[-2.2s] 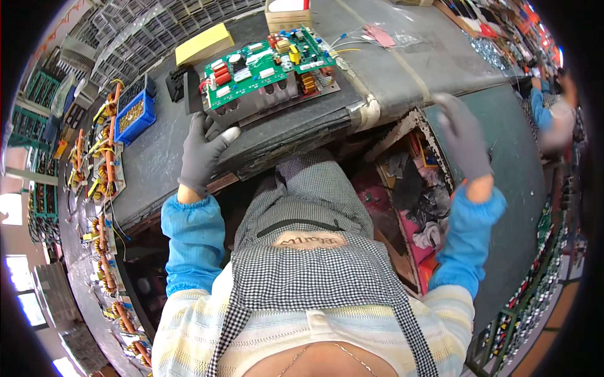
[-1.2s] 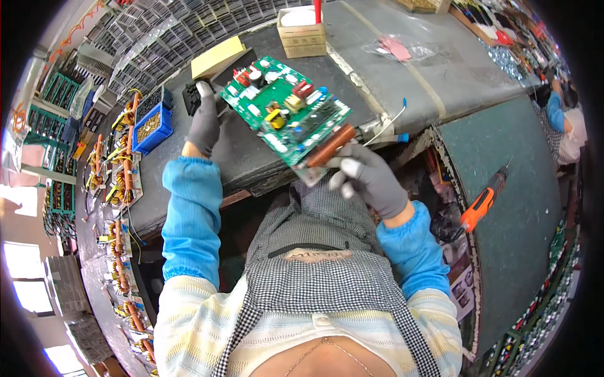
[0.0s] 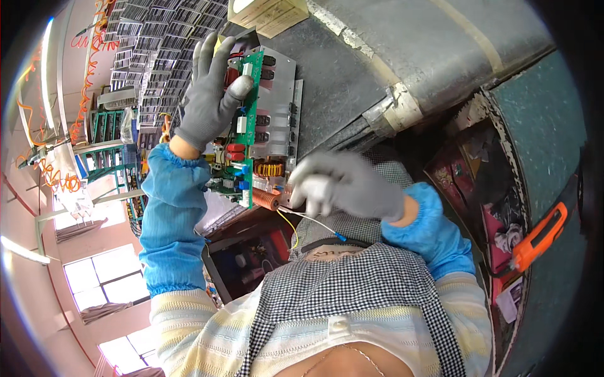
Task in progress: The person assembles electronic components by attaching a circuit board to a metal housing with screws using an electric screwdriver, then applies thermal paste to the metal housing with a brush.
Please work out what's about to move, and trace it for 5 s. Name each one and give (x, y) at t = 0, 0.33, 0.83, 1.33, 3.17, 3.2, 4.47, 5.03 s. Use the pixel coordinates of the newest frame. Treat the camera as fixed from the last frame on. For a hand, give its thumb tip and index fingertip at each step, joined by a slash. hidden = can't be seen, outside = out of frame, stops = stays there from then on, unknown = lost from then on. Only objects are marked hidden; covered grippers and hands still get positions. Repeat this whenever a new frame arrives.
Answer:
green circuit board and heat sink assembly: (260, 127) (261, 125) (263, 130) (262, 133) (269, 112) (276, 108) (270, 114) (272, 113)
left hand: (252, 83)/(230, 40) (261, 84)/(247, 45) (263, 78)/(257, 43) (260, 80)/(253, 45) (245, 76)/(244, 47) (249, 74)/(249, 45) stops
right hand: (309, 186)/(294, 184) (281, 103)/(298, 94) (264, 105)/(284, 91) (267, 103)/(279, 92) unknown

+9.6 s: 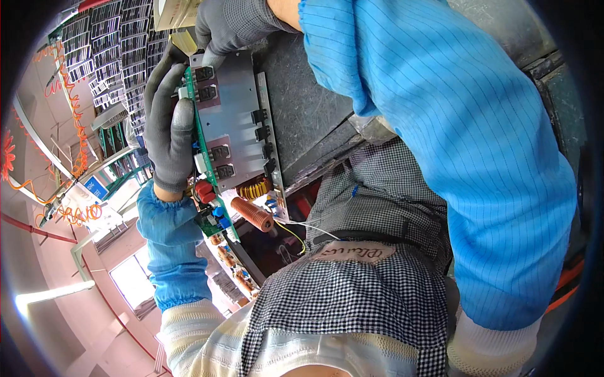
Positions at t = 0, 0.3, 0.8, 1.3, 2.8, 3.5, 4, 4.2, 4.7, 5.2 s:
left hand: (181, 107)/(177, 68) (179, 109)/(175, 68) (182, 108)/(177, 71) (182, 102)/(175, 65) (155, 121)/(183, 107) unknown
right hand: outside (180, 4)/outside (207, 23)/(206, 16) (261, 54)/(258, 45) (282, 225)/(279, 202) unknown

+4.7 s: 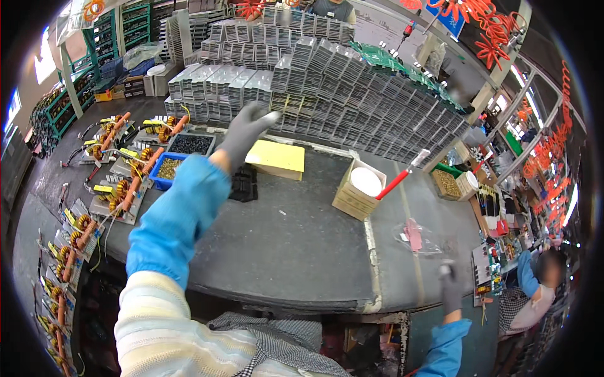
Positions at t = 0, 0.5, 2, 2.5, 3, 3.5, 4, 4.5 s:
finned aluminum heat sink: hidden hidden (306, 266) (286, 255) (289, 258) (291, 259) (285, 263) (282, 264)
finned aluminum heat sink: hidden hidden (291, 272) (288, 268) (297, 234) (295, 228) stops
left hand: (282, 118)/(265, 107) (313, 60)/(291, 51) (305, 224)/(304, 214) (258, 268)/(252, 241) (274, 259)/(262, 221) (271, 273)/(258, 233) (264, 274)/(253, 236) (134, 207)/(125, 200)
right hand: (445, 280)/(447, 273) (360, 290)/(362, 286) (286, 320)/(319, 297) (325, 263)/(333, 245) (341, 254)/(340, 237) (333, 274)/(343, 254) (326, 275)/(342, 257) (345, 275)/(358, 262)

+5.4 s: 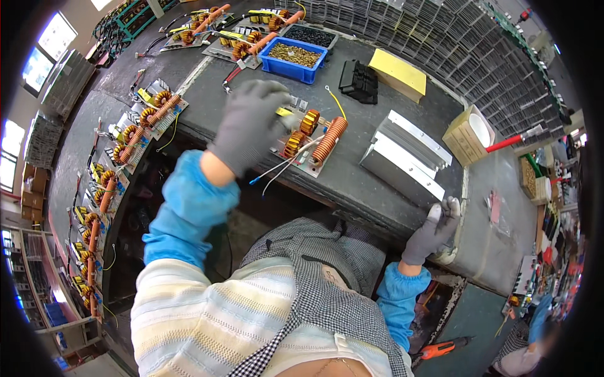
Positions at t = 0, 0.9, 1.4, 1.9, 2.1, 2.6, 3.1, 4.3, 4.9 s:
circuit board with copper coils and yellow transformers: (300, 135) (286, 124) (283, 125) (285, 127) (285, 126) (293, 132) (285, 132) (276, 132) (279, 130)
left hand: (291, 119)/(290, 103) (332, 173)/(322, 148) (331, 159)/(337, 163) (305, 208)/(299, 176) (283, 208)/(290, 181) (285, 108)/(286, 96) (267, 121)/(271, 117) (252, 140)/(273, 115) (256, 139)/(273, 113)
right hand: (438, 209)/(452, 199) (334, 169)/(336, 151) (331, 157)/(342, 134) (328, 157)/(343, 141) (348, 149)/(354, 136) (362, 172)/(362, 144) (312, 169)/(307, 142) (277, 133)/(284, 119) (280, 134)/(285, 118)

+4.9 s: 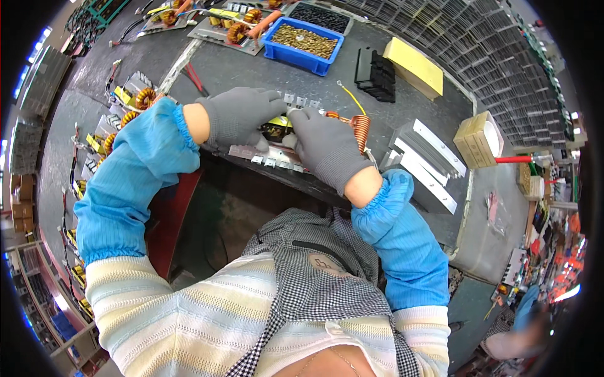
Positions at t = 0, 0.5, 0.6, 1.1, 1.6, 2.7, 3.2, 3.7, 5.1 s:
circuit board with copper coils and yellow transformers: (291, 135) (307, 139) (305, 139) (298, 136) (295, 138) (295, 139) (294, 136) (315, 194) (449, 179)
left hand: (262, 144)/(280, 112) (295, 146)/(287, 119) (297, 144)/(287, 117) (271, 150)/(272, 112) (253, 142)/(266, 113) (271, 141)/(291, 110) (266, 141)/(272, 118) (271, 191)/(278, 135) (419, 157)/(390, 144)
right hand: (292, 139)/(297, 121) (377, 118)/(354, 102) (383, 122)/(364, 104) (378, 138)/(364, 111) (365, 136)/(356, 115) (365, 141)/(357, 116) (363, 151)/(352, 116) (405, 189)/(422, 194) (492, 207)/(466, 198)

